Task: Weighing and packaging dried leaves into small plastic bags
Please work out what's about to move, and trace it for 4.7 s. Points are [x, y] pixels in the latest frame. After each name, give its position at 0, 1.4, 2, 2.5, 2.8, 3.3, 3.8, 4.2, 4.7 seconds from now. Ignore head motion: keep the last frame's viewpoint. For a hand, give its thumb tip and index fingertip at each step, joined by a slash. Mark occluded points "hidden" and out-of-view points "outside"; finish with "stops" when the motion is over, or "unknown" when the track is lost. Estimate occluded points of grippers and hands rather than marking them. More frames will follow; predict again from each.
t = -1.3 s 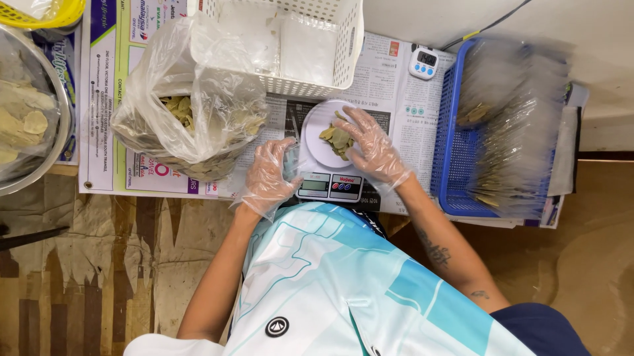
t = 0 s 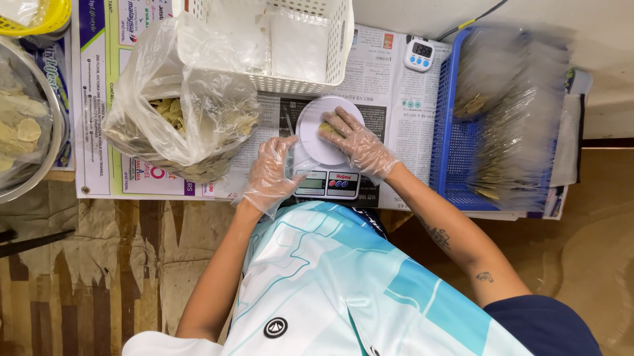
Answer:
bunch of dried bay leaves: [334, 129] [344, 141] [340, 138] [340, 131] [338, 142] [334, 127] [324, 134] [322, 134] [320, 138]
small clear plastic bag: [292, 154] [297, 153] [312, 148] [317, 146] [313, 144] stops
left hand: [303, 176]/[296, 140] [306, 172]/[300, 134] [316, 167]/[311, 127] [319, 164]/[320, 127] [312, 157]/[317, 125] [313, 151]/[318, 118] [314, 157]/[312, 113] [313, 158]/[313, 109] [316, 160]/[318, 112]
right hand: [332, 146]/[317, 131] [338, 146]/[336, 137] [330, 143]/[333, 130] [329, 139]/[336, 129] [332, 150]/[335, 138] [326, 135]/[333, 121] [324, 133]/[330, 125] [322, 130]/[326, 131] [329, 136]/[334, 135]

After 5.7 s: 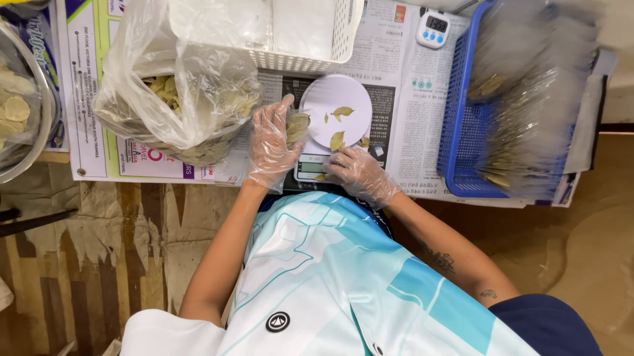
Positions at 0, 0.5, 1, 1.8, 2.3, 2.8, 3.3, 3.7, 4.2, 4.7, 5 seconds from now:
bunch of dried bay leaves: [296, 127] [298, 140] [305, 134] [313, 118] [317, 117] [300, 122] [298, 128] [299, 130] [311, 128] [309, 126] [324, 135]
small clear plastic bag: [296, 129] [298, 142] [304, 136] [312, 119] [317, 118] [300, 124] [298, 130] [299, 131] [311, 129] [315, 127] [332, 132]
left hand: [301, 145]/[292, 95] [300, 155]/[296, 110] [305, 148]/[302, 103] [314, 136]/[312, 87] [317, 135]/[318, 86] [305, 140]/[299, 91] [302, 143]/[296, 99] [306, 143]/[299, 100] [312, 145]/[311, 100] [316, 144]/[309, 95] [346, 155]/[326, 96]
right hand: [327, 175]/[326, 167] [325, 180]/[328, 180] [332, 140]/[337, 125] [370, 115]/[365, 103] [364, 141]/[366, 135] [333, 119]/[343, 91] [319, 113]/[324, 103] [329, 136]/[323, 100] [349, 119]/[341, 109] [342, 125]/[336, 121] [333, 134]/[340, 110]

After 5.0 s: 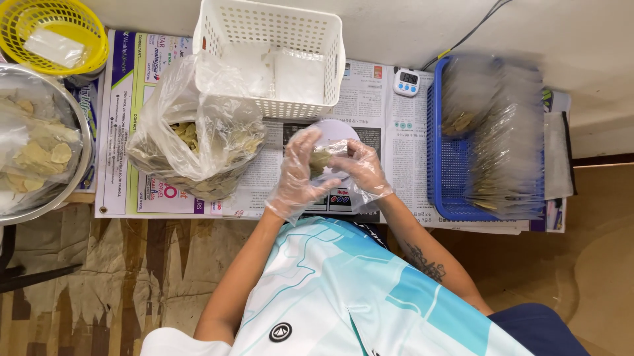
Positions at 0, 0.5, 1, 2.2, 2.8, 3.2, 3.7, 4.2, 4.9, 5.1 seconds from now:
bunch of dried bay leaves: [319, 161] [316, 163] [324, 158] [325, 160] [327, 155] [328, 155] [331, 155] [329, 157] [318, 156] [318, 154]
small clear plastic bag: [326, 158] [325, 159] [324, 159] [329, 161] [329, 155] [333, 157] [331, 156] [329, 158] [318, 151] [314, 152]
left hand: [339, 176]/[319, 126] [318, 173]/[311, 153] [327, 180]/[321, 159] [339, 178]/[332, 151] [329, 163]/[328, 158] [337, 176]/[332, 163] [328, 157]/[328, 144] [324, 162]/[321, 154] [302, 159]/[298, 151] [286, 160]/[281, 153]
right hand: [328, 161]/[332, 142] [327, 168]/[324, 149] [334, 154]/[336, 144] [328, 166]/[329, 153] [336, 164]/[334, 158] [331, 167]/[336, 155] [331, 151]/[334, 150] [330, 161]/[335, 157] [342, 147]/[346, 151] [348, 141]/[351, 147]

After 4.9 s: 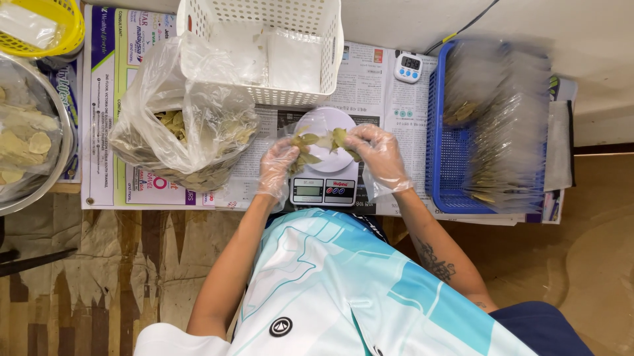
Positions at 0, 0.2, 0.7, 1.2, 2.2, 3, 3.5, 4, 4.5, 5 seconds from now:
small clear plastic bag: [315, 141] [310, 142] [315, 148] [330, 149] [329, 148] [331, 147] [328, 146] [330, 149] [323, 151] [324, 149]
left hand: [298, 148]/[294, 140] [281, 149]/[276, 141] [299, 150]/[295, 141] [335, 173]/[328, 151] [326, 167]/[319, 146] [331, 168]/[322, 148] [315, 150]/[316, 145] [327, 163]/[322, 142] [332, 166]/[327, 152] [326, 162]/[318, 141]
right hand: [341, 139]/[344, 143] [347, 131]/[350, 138] [332, 149]/[329, 137] [327, 153]/[329, 140] [324, 154]/[327, 147] [313, 147]/[322, 136] [330, 155]/[329, 148] [331, 160]/[335, 152] [331, 162]/[326, 141] [327, 152]/[330, 143]

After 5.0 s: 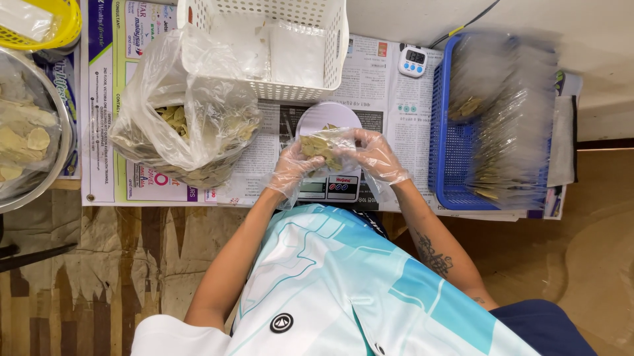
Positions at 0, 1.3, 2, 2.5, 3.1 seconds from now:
small clear plastic bag: [327, 146] [325, 143] [312, 134] [316, 142] [320, 146]
left hand: [329, 159]/[321, 138] [321, 152]/[310, 132] [303, 143]/[290, 126] [313, 146]/[302, 128] [316, 150]/[308, 135]
right hand: [330, 150]/[332, 140] [335, 148]/[343, 148] [340, 130]/[342, 126] [342, 137]/[337, 132] [320, 152]/[320, 142]

